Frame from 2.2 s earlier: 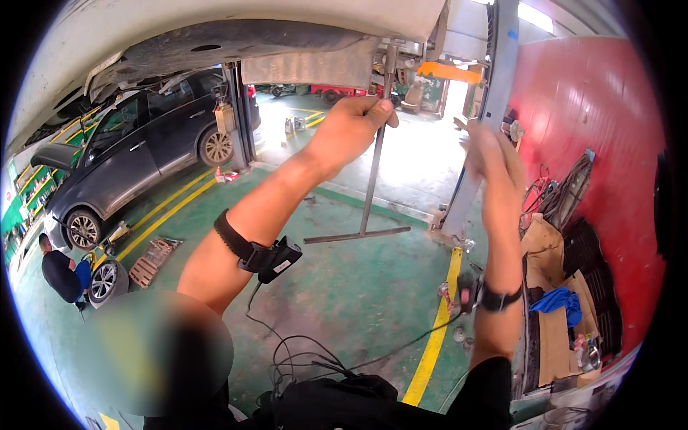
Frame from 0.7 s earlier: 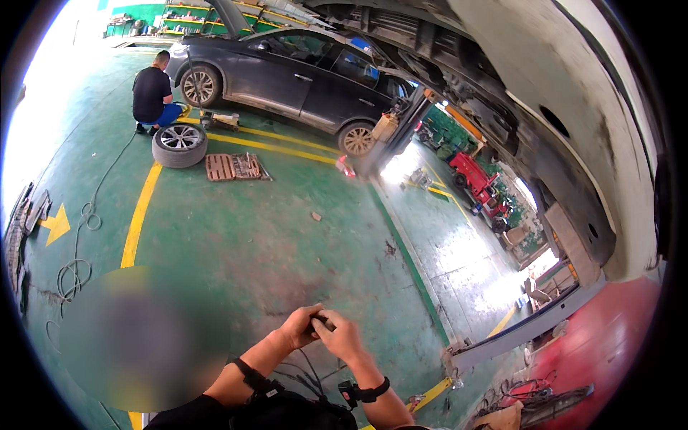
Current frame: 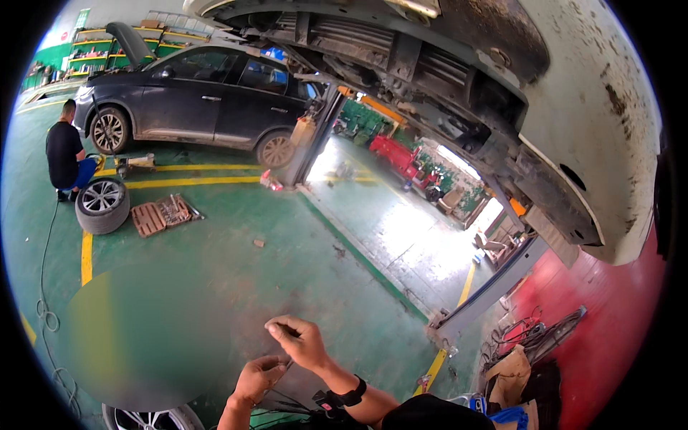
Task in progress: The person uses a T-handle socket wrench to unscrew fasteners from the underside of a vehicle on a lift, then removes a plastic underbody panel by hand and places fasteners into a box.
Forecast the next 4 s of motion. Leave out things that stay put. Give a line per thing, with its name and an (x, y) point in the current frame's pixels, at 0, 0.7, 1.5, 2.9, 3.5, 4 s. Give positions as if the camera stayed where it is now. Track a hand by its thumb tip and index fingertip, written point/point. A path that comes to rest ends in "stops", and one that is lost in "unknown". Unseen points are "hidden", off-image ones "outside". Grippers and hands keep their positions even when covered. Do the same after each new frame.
T-handle socket wrench: (287, 364) (250, 330) (168, 301) (147, 209) (174, 181) (242, 289)
left hand: (284, 366)/(287, 362) (254, 337)/(252, 336) (174, 299)/(176, 305) (147, 195)/(149, 202) (164, 171)/(170, 178) (173, 185)/(184, 193)
right hand: (272, 326)/(270, 324) (227, 291)/(221, 282) (306, 19)/(331, 3) (158, 229)/(166, 236) (176, 198)/(179, 205) (233, 290)/(228, 291)

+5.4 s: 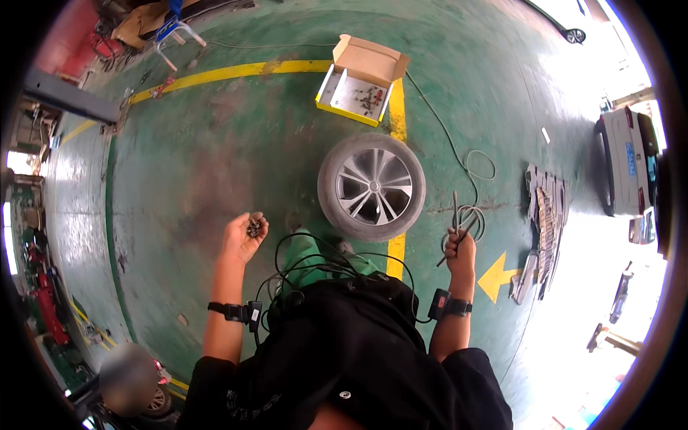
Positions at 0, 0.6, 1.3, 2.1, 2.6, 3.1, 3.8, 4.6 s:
T-handle socket wrench: (456, 226) (440, 283) (408, 219) (368, 110) outside outside (358, 14) (358, 9)
handful of small fasteners: (255, 227) (296, 136) hidden hidden hidden hidden hidden hidden
left hand: (246, 212)/(259, 215) (300, 128)/(302, 129) (273, 121)/(274, 130) (219, 100)/(220, 105) outside/(318, 5) outside (361, 13)/(360, 16) (362, 13)/(361, 15)
right hand: (460, 228)/(451, 229) (446, 285)/(436, 281) (410, 231)/(399, 232) (372, 117)/(362, 119) outside (380, 20)/(380, 23) (398, 64)/(401, 69) (368, 35)/(370, 36)

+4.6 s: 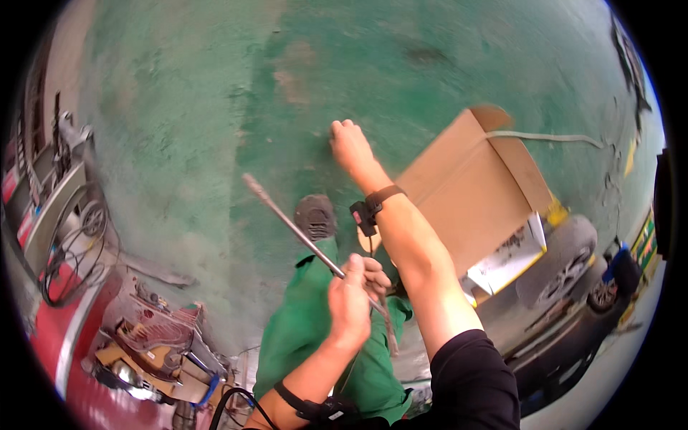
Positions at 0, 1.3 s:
T-handle socket wrench: (316, 252) (435, 267)
left hand: (354, 255)/(375, 266) (436, 291)/(432, 299)
right hand: (333, 138)/(336, 132) (501, 226)/(507, 215)

